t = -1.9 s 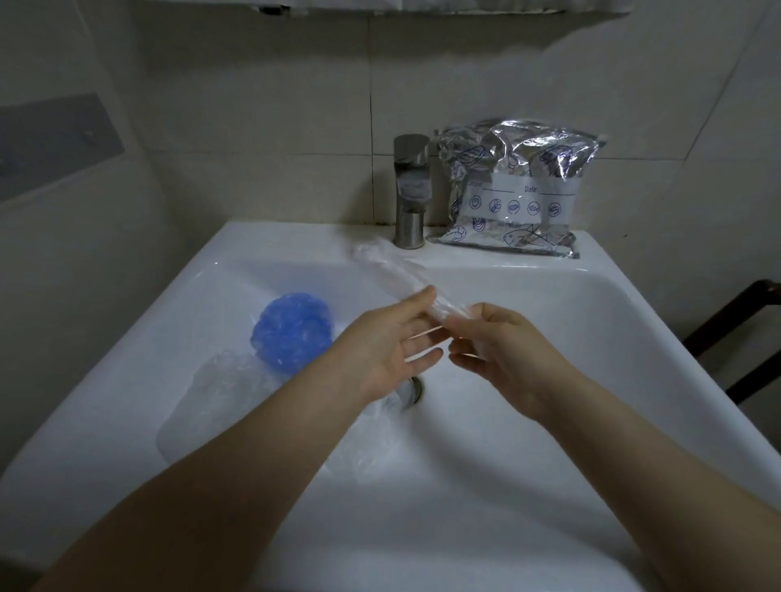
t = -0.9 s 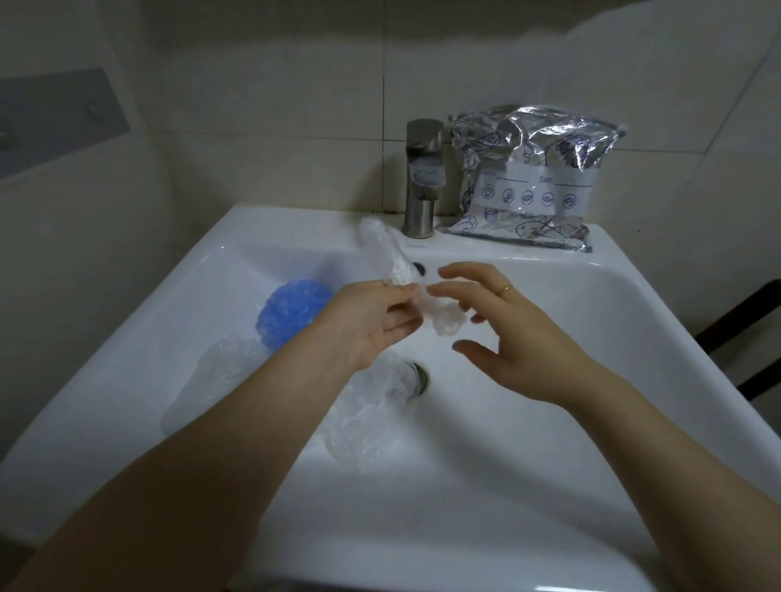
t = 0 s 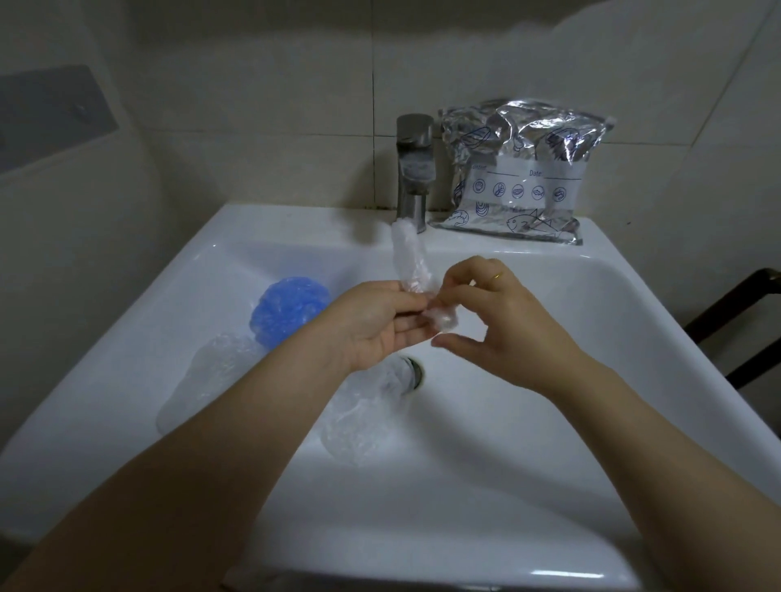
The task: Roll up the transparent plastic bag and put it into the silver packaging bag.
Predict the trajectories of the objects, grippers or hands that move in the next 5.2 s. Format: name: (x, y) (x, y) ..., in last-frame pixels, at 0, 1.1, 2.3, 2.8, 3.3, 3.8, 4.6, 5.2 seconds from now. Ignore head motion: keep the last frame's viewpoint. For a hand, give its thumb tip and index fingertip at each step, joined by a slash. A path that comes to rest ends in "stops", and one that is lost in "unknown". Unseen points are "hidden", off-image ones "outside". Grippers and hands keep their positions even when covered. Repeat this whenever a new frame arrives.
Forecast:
transparent plastic bag: (421, 276) (439, 285) (437, 276) (432, 311) (452, 293) (467, 253) (560, 84) hidden
left hand: (434, 301)/(444, 293) (448, 315)/(464, 310) (448, 291)/(461, 285) (444, 288)/(451, 288) (467, 300)/(465, 281) (465, 257)/(479, 240) (510, 122)/(512, 97) (505, 121)/(504, 121)
right hand: (429, 331)/(433, 307) (448, 315)/(444, 291) (448, 298)/(445, 279) (439, 314)/(430, 312) (458, 284)/(463, 270) (463, 268)/(454, 244) (551, 108)/(560, 99) (520, 117)/(506, 114)

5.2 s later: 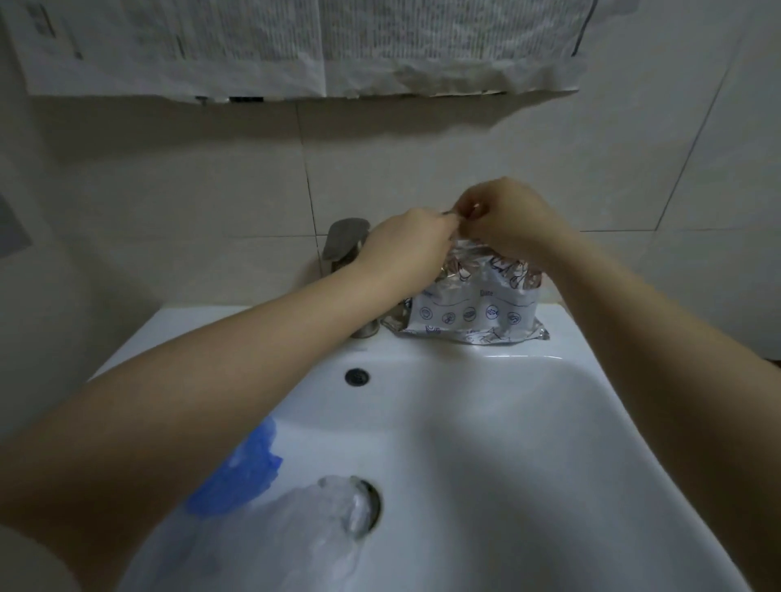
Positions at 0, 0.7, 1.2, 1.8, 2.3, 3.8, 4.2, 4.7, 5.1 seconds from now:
transparent plastic bag: (299, 537) (299, 537) (299, 537) (364, 440) (407, 427) (392, 441) (395, 443) (416, 457) (405, 430)
silver packaging bag: (470, 283) (472, 278) (460, 302) stops
left hand: (445, 227)/(446, 224) (425, 212)/(429, 208) (407, 240)/(420, 238) (373, 454)/(366, 409) (325, 407)/(331, 435) (381, 478)/(369, 447) (334, 438)/(331, 421) (327, 453)/(343, 427) (303, 420)/(294, 369)
right hand: (461, 221)/(448, 216) (461, 197)/(462, 196) (318, 490)/(313, 455) (393, 418)/(372, 409) (448, 436)/(439, 428) (385, 443)/(384, 451) (447, 438)/(438, 431) (412, 429)/(411, 469) (442, 438)/(468, 463)

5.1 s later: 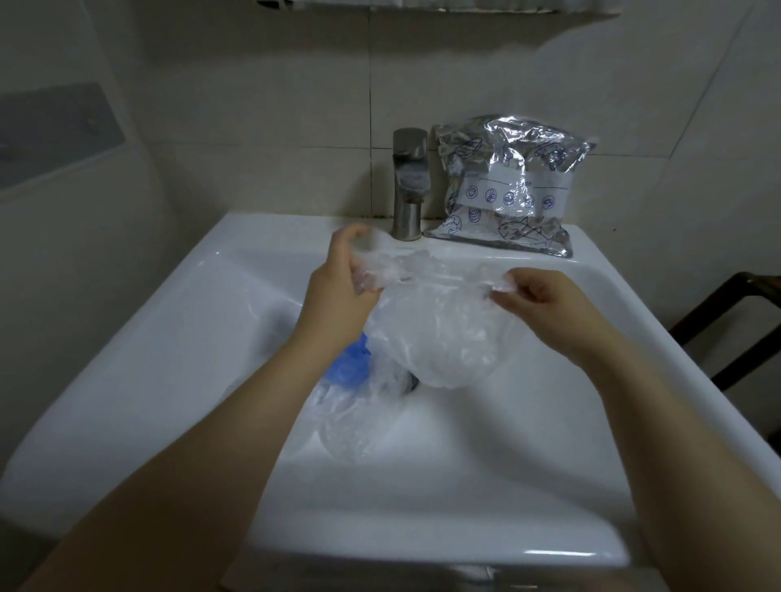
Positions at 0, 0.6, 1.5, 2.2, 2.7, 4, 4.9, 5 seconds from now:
transparent plastic bag: (442, 317) (437, 301) (436, 293) (496, 257) (455, 212) (427, 272) (444, 244) (446, 256)
left hand: (380, 277)/(374, 237) (349, 271)/(351, 277) (393, 264)/(401, 232) (380, 273)/(375, 252) (417, 280)/(432, 296) (391, 262)/(415, 268) (401, 271)/(411, 271) (412, 280)/(420, 278)
right hand: (487, 295)/(507, 312) (505, 279)/(493, 280) (496, 290)/(496, 298) (551, 235)/(551, 241) (418, 319)/(416, 288) (466, 261)/(425, 292) (502, 265)/(476, 264) (477, 275)/(470, 268)

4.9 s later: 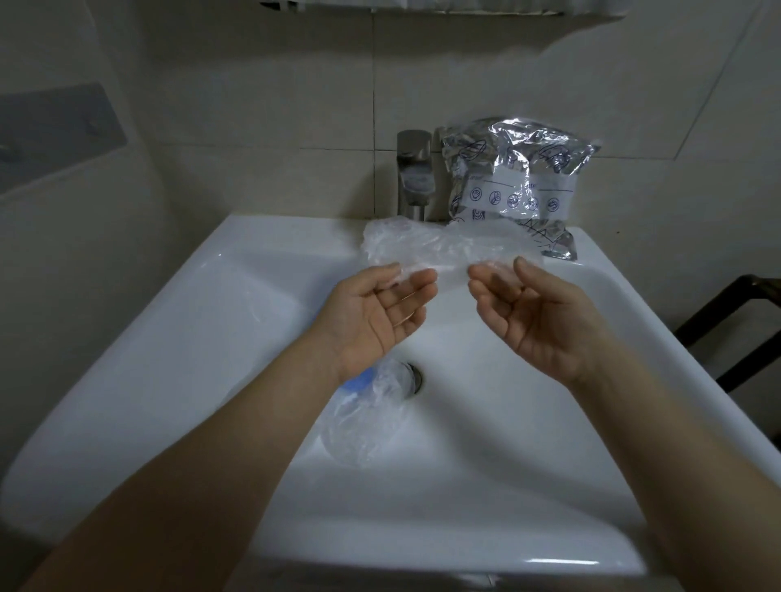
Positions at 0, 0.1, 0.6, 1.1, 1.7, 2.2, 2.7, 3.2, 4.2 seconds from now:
transparent plastic bag: (449, 247) (452, 259) (447, 272) (465, 288) (466, 339) (458, 325) (472, 324) (449, 336) (455, 313)
left hand: (406, 274)/(417, 275) (418, 284)/(425, 281) (408, 292)/(421, 285) (388, 313)/(407, 325) (420, 302)/(423, 296) (409, 299)/(419, 273) (406, 282)/(416, 276) (429, 297)/(417, 302) (410, 294)/(428, 278)
right hand: (509, 269)/(483, 267) (484, 279)/(476, 272) (486, 294)/(482, 285) (512, 331)/(512, 331) (501, 294)/(509, 285) (503, 284)/(501, 286) (525, 269)/(522, 256) (474, 303)/(490, 300) (507, 279)/(505, 266)

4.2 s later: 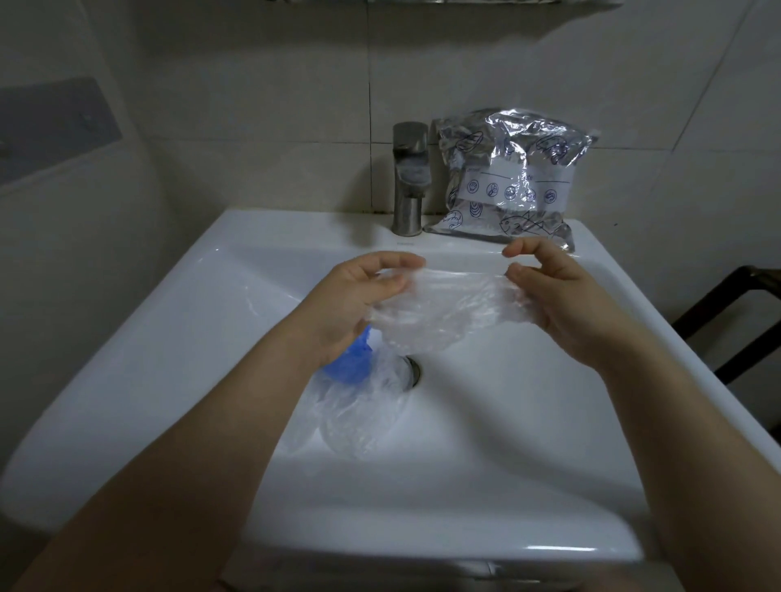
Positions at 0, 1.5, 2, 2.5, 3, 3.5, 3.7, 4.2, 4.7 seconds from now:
left hand: (406, 287)/(424, 270) (412, 279)/(420, 279) (413, 278)/(425, 294) (419, 287)/(430, 259) (414, 271)/(430, 257) (438, 290)/(424, 307) (429, 304)/(421, 292) (413, 288)/(427, 270) (424, 297)/(455, 287)
right hand: (503, 271)/(501, 257) (504, 269)/(508, 261) (497, 291)/(499, 295) (495, 278)/(500, 272) (502, 277)/(509, 261) (470, 288)/(491, 294) (477, 303)/(497, 282) (477, 292)/(487, 289) (497, 293)/(506, 282)

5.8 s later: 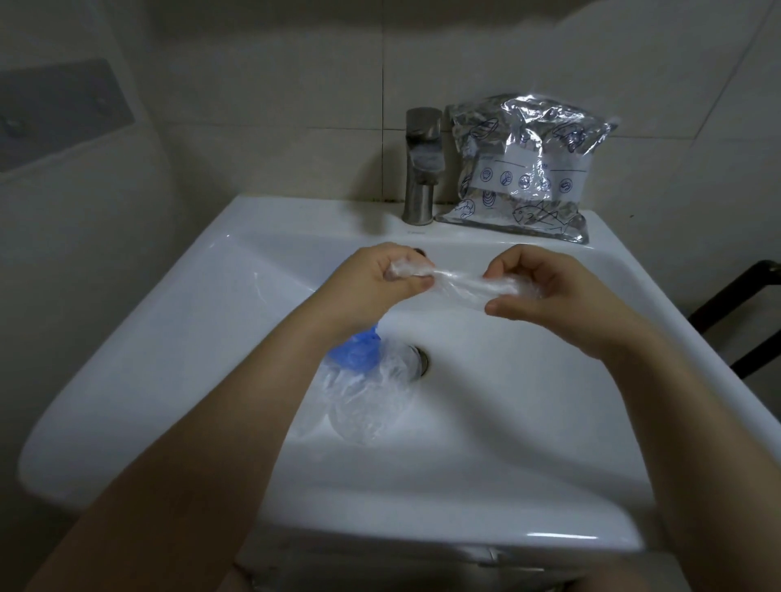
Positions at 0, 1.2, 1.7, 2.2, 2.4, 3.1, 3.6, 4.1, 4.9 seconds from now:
transparent plastic bag: (464, 284) (417, 270) (417, 267) (424, 265) (427, 261) (437, 280) (452, 294) (457, 321) (448, 334)
left hand: (435, 276)/(439, 269) (423, 259)/(431, 274) (420, 266)/(429, 272) (437, 279)/(445, 284) (446, 270)/(454, 280) (438, 285)/(449, 293) (450, 306)/(463, 306) (447, 340)/(462, 322) (447, 334)/(450, 316)
right hand: (477, 310)/(487, 283) (450, 299)/(446, 292) (446, 315)/(434, 315) (446, 295)/(463, 288) (447, 297)/(457, 293) (439, 307)/(446, 316) (469, 317)/(470, 274) (470, 321)/(469, 312) (452, 324)/(449, 319)

